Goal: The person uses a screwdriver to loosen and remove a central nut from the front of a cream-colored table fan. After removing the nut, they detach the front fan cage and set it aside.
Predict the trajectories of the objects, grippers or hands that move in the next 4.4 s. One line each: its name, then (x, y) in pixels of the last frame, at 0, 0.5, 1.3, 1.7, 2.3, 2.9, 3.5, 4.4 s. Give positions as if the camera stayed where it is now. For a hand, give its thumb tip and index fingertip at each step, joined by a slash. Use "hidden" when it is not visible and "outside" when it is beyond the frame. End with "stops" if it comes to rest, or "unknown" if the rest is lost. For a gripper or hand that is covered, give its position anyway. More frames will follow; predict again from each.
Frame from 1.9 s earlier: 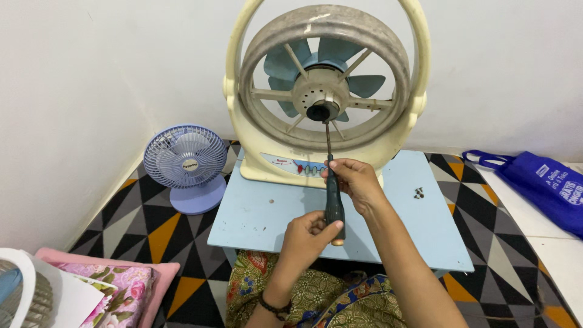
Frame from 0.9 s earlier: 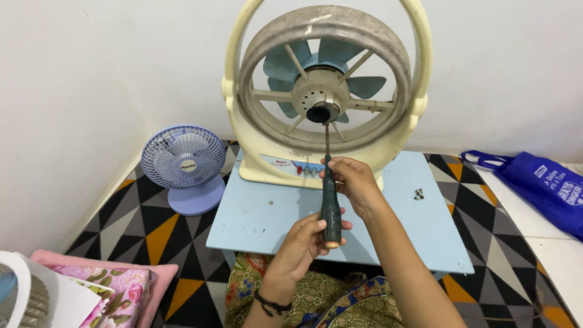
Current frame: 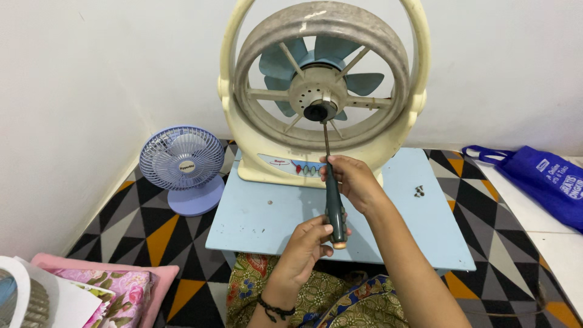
left hand: (330, 227)/(344, 219) (341, 231)/(342, 228) (330, 223)/(342, 222) (334, 221)/(335, 214) (332, 219)/(333, 216) (322, 214)/(338, 209) (329, 217)/(337, 215) (327, 218)/(340, 213)

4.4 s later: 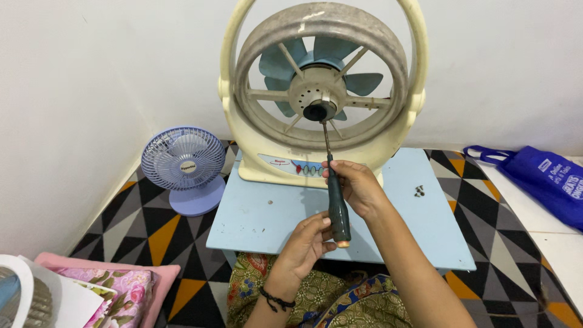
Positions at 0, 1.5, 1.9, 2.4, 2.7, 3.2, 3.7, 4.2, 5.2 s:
screwdriver with dark green handle: (333, 188) (330, 189) (333, 189) (331, 188) (330, 188) (329, 201) (349, 198) (383, 214) (397, 221)
left hand: (327, 219)/(340, 214) (324, 215)/(340, 213) (326, 219)/(335, 213) (333, 221)/(340, 212) (332, 219)/(339, 215) (328, 225)/(341, 220) (328, 219)/(333, 210) (326, 152)/(320, 147) (327, 123)/(320, 124)
right hand: (333, 163)/(325, 165) (335, 160)/(324, 161) (331, 160)/(328, 164) (325, 161)/(329, 164) (323, 160)/(327, 162) (331, 169)/(321, 170) (353, 169)/(348, 168) (391, 186)/(385, 187) (410, 196)/(402, 198)

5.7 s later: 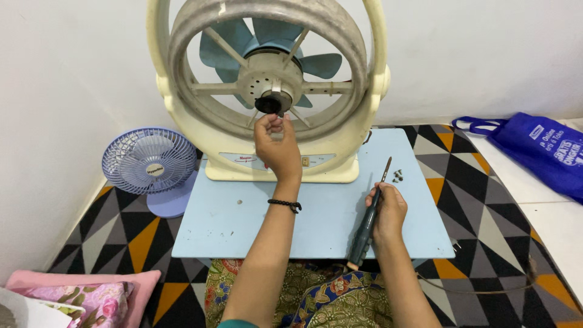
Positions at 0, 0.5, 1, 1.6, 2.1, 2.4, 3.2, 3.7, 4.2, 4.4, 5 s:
left hand: (286, 116)/(277, 117) (285, 115)/(281, 114) (279, 115)/(280, 114) (284, 114)/(280, 122) (277, 115)/(282, 119) (278, 114)/(283, 118) (286, 116)/(276, 117) (282, 116)/(280, 120) (279, 114)/(290, 121) (278, 116)/(285, 120) (275, 124)/(285, 125)

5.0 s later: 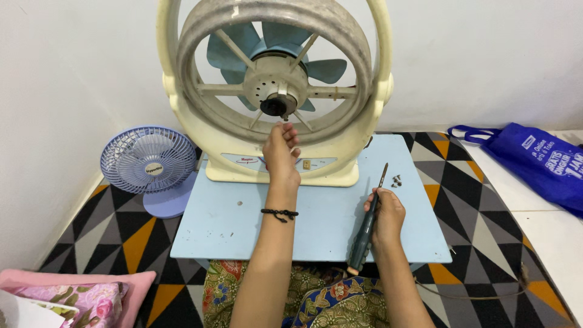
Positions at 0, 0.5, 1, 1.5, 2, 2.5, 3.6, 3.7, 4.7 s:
screwdriver with dark green handle: (370, 218) (369, 217) (368, 218) (368, 218) (368, 218) (368, 217) (368, 217) (368, 218) (380, 225)
left hand: (280, 126)/(290, 128) (292, 121)/(285, 119) (288, 118)/(286, 120) (290, 118)/(288, 126) (285, 120)/(293, 125) (284, 118)/(289, 123) (286, 117)/(289, 126) (286, 119)/(290, 128) (340, 162)/(337, 159)
right hand: (380, 190)/(373, 192) (379, 190)/(373, 191) (378, 191)/(371, 191) (378, 191)/(371, 191) (378, 190)/(371, 192) (377, 190)/(371, 191) (378, 191)/(370, 192) (378, 191)/(370, 192) (399, 200)/(391, 201)

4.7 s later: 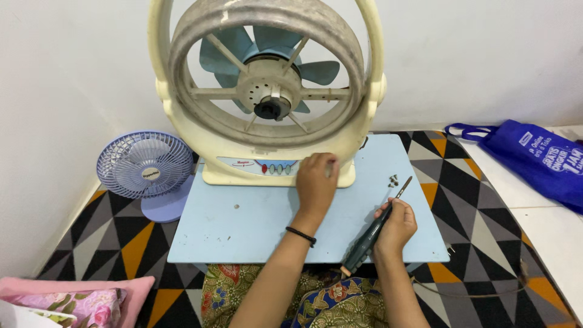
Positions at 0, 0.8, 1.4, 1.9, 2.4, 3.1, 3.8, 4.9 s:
small metal screw: hidden (388, 180) (393, 187) (398, 194) stops
left hand: (336, 163)/(333, 160) (393, 183)/(393, 179) (391, 182)/(391, 178) (328, 158)/(329, 150) (280, 121)/(258, 101) (317, 144)/(313, 131) (386, 117)/(364, 92) (142, 80)/(152, 70)

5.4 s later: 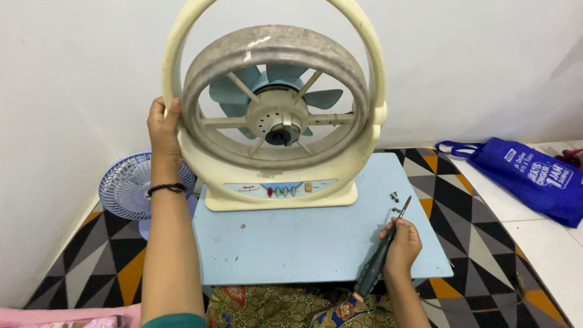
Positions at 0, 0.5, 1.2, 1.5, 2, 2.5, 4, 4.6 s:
screwdriver with dark green handle: (384, 247) (386, 243) (389, 241) (388, 241) (396, 236) (421, 228) (390, 232) (390, 232)
cream table fan with blue blades: (279, 117) (277, 126) (256, 132) (238, 137) (220, 149) (221, 142) (276, 140) (275, 133)
left hand: (177, 99)/(178, 99) (166, 123)/(166, 120) (171, 158)/(153, 151) (180, 171)/(148, 166) (192, 180)/(160, 176) (169, 212)/(156, 191) (255, 245)/(276, 216) (184, 134)/(186, 127)
right hand: (400, 221)/(393, 221) (401, 217)/(393, 219) (403, 216)/(397, 216) (403, 217)/(395, 216) (403, 210)/(399, 211) (426, 202)/(431, 207) (304, 158)/(349, 101) (339, 138)/(351, 83)

